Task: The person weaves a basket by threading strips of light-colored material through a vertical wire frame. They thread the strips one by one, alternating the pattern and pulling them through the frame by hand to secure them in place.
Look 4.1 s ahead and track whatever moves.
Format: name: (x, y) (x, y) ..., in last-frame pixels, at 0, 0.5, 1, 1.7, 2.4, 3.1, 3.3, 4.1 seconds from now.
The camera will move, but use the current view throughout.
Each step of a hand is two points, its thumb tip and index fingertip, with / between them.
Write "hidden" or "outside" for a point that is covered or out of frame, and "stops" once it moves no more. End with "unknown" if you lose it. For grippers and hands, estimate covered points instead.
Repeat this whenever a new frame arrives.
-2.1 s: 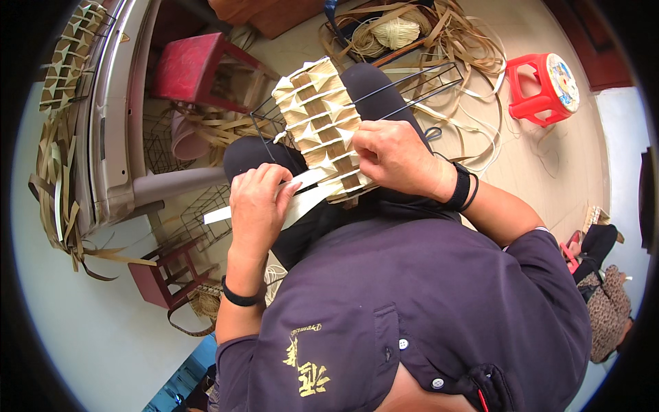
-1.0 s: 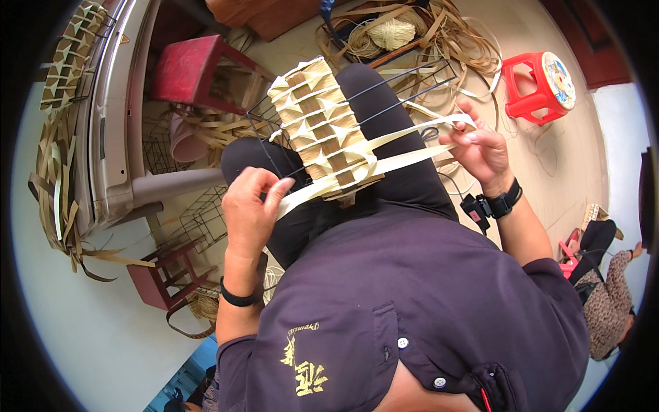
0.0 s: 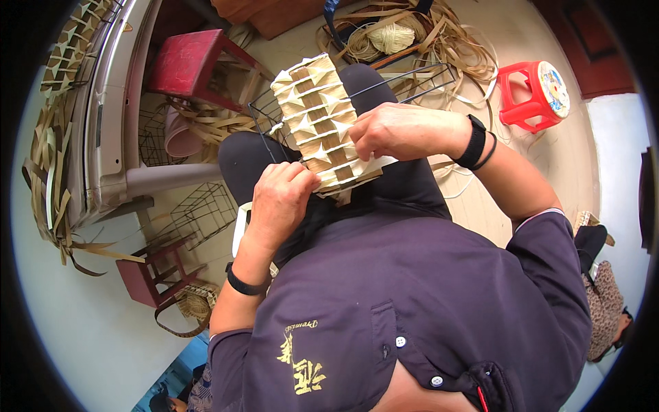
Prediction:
cream weaving strip: (379, 163) (312, 187) (317, 185) (305, 189) (309, 187) (274, 208) (275, 208) (361, 155)
left hand: (316, 182)/(312, 181) (295, 198)/(296, 193) (298, 200)/(318, 186) (275, 221)/(277, 194) (285, 191)/(281, 198) (178, 266)/(179, 268) (174, 270)/(172, 274) (302, 189)/(281, 177)
right hand: (375, 152)/(365, 158) (367, 165)/(362, 163) (358, 167)/(348, 158) (391, 153)/(394, 145) (378, 163)/(387, 157) (422, 146)/(425, 139) (429, 138)/(431, 132) (540, 117)/(537, 128)

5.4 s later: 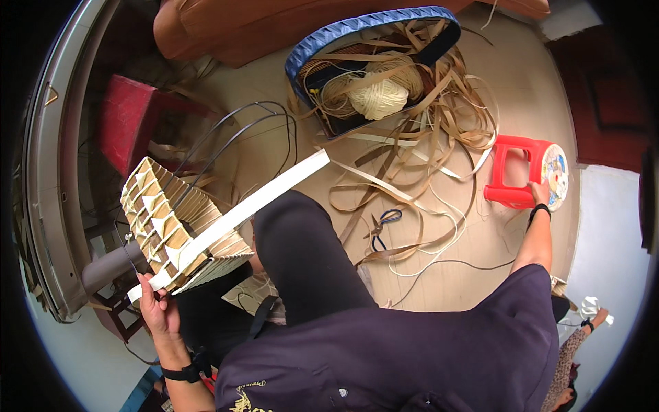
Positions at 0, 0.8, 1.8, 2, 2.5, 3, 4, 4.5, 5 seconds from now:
woven basket on black wire frame: (183, 229) (194, 236) (247, 242) (323, 266) (388, 249) (377, 222) (385, 211) (420, 178) (430, 181)
cream weaving strip: (237, 216) (246, 218) (219, 138) (401, 140) (451, 216) (404, 98) (370, 327) (370, 327) (411, 283)
red plastic stool with cartoon seat: (529, 173) (512, 153) (513, 188) (491, 220) (361, 219) (349, 193) stops
left hand: (134, 275)/(146, 273) (143, 275)/(154, 274) (162, 347)/(196, 350) (247, 389)/(282, 373) (309, 351)/(340, 341) (269, 243)/(305, 252) (345, 286)/(349, 250) (384, 240)/(372, 243) (411, 242)/(400, 245)
right hand: (527, 181)/(546, 174) (523, 156)/(549, 145) (535, 186)/(536, 147) (496, 200)/(492, 154) (374, 198)/(368, 173) (434, 179)/(422, 168) (402, 163)/(401, 147) (451, 167)/(449, 146) (437, 265)/(437, 264)

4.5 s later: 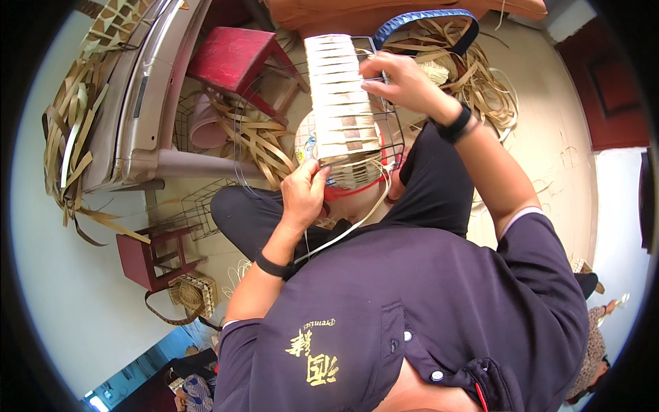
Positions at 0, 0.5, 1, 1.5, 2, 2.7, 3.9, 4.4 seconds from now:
woven basket on black wire frame: (342, 103) (366, 112) (371, 112) (367, 119) (371, 124) (381, 116) (373, 126) (372, 130)
cream weaving strip: (355, 225) (370, 229) (418, 247) (510, 175) (515, 179) (433, 230) (426, 231) (396, 204)
left hand: (327, 168)/(320, 173) (360, 175)/(348, 177) (356, 173)/(343, 175) (349, 194)/(341, 186) (352, 194)/(346, 185) (408, 207)/(423, 189) (358, 185)/(332, 144) (372, 200)/(357, 175)
right hand: (362, 85)/(362, 71) (401, 211)/(402, 211) (444, 256)/(438, 238) (583, 127)/(565, 115) (611, 135)/(598, 115) (425, 189)/(414, 205) (417, 205)/(420, 205) (399, 202)/(407, 207)

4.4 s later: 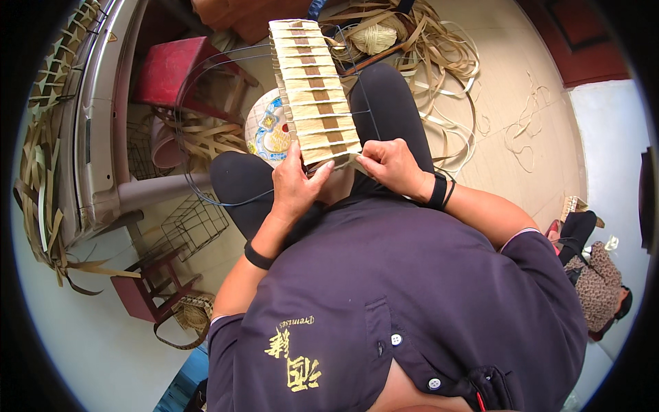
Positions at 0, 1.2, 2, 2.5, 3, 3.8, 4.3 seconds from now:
cream weaving strip: (355, 161) (354, 161) (353, 161) (350, 161) (375, 177) (355, 160) (356, 160)
left hand: (331, 163)/(310, 143) (331, 165)/(319, 142) (305, 149)/(322, 137) (329, 164)/(324, 140) (329, 165)/(326, 139) (331, 166)/(325, 133) (325, 167)/(322, 135)
right hand: (357, 158)/(367, 161) (358, 161)/(364, 159) (358, 155)/(365, 163) (353, 163)/(361, 170) (357, 151)/(362, 163) (362, 158)/(362, 153) (358, 157)/(357, 145)

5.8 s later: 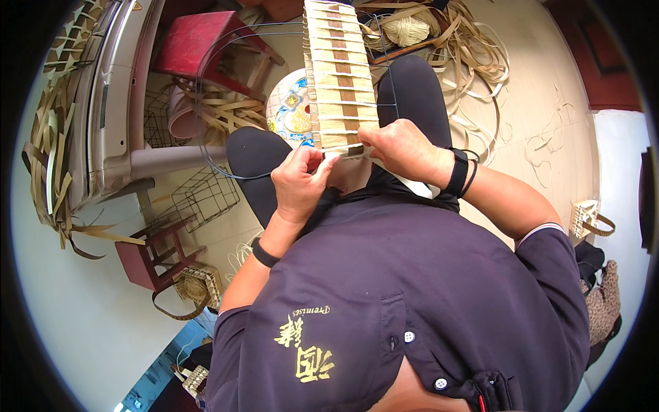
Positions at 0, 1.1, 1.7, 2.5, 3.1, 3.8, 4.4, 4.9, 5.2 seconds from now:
cream weaving strip: (335, 152) (300, 163) (239, 160) (221, 162) (280, 162) (301, 145) (312, 149) (313, 153) (321, 159)
left hand: (333, 156)/(319, 158) (274, 169)/(270, 175) (150, 167)/(151, 172) (175, 148)/(174, 131) (275, 123)/(269, 92) (293, 135)/(279, 136) (311, 147)/(298, 145) (307, 144)/(298, 141) (314, 145)/(301, 142)
right hand: (371, 152)/(370, 142) (359, 143)/(335, 138) (358, 140)/(338, 140) (352, 140)/(330, 141) (350, 141)/(326, 139) (351, 141)/(333, 140) (352, 147)/(336, 143) (355, 156)/(350, 150) (355, 161)/(346, 154)

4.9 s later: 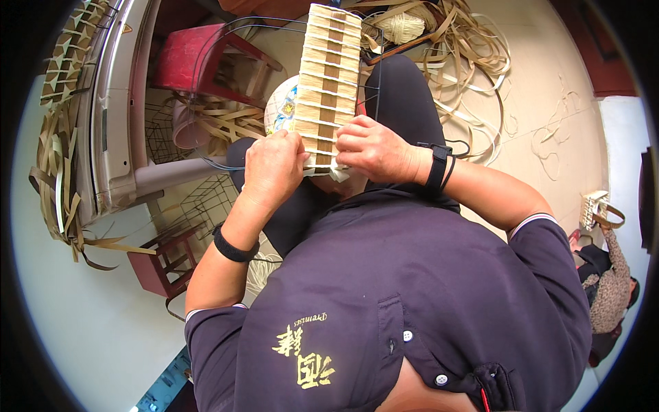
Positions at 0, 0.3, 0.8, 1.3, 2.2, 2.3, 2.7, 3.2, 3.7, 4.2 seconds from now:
woven basket on black wire frame: (328, 88) (330, 87) (332, 84) (328, 88) (325, 91) (327, 89) (325, 86) (310, 86) (312, 128) (310, 128)
cream weaving strip: (309, 163) (318, 168) (324, 168) (363, 166) (384, 153) (385, 152) (393, 143) (376, 103) (377, 126) (382, 131)
left hand: (303, 154)/(293, 152) (309, 154)/(297, 153) (310, 156)/(304, 153) (289, 158)/(286, 139) (294, 181)/(292, 182) (298, 178)/(298, 179) (318, 178)/(315, 178) (294, 123)/(311, 124) (276, 129)/(305, 138) (271, 133)/(302, 145)
right hand: (351, 164)/(345, 158) (351, 168)/(342, 162) (348, 168)/(347, 162) (406, 177)/(409, 174) (374, 190)/(368, 173) (369, 189)/(363, 169) (376, 176)/(366, 161) (361, 153)/(347, 143) (391, 148)/(383, 142) (413, 141)/(422, 113)

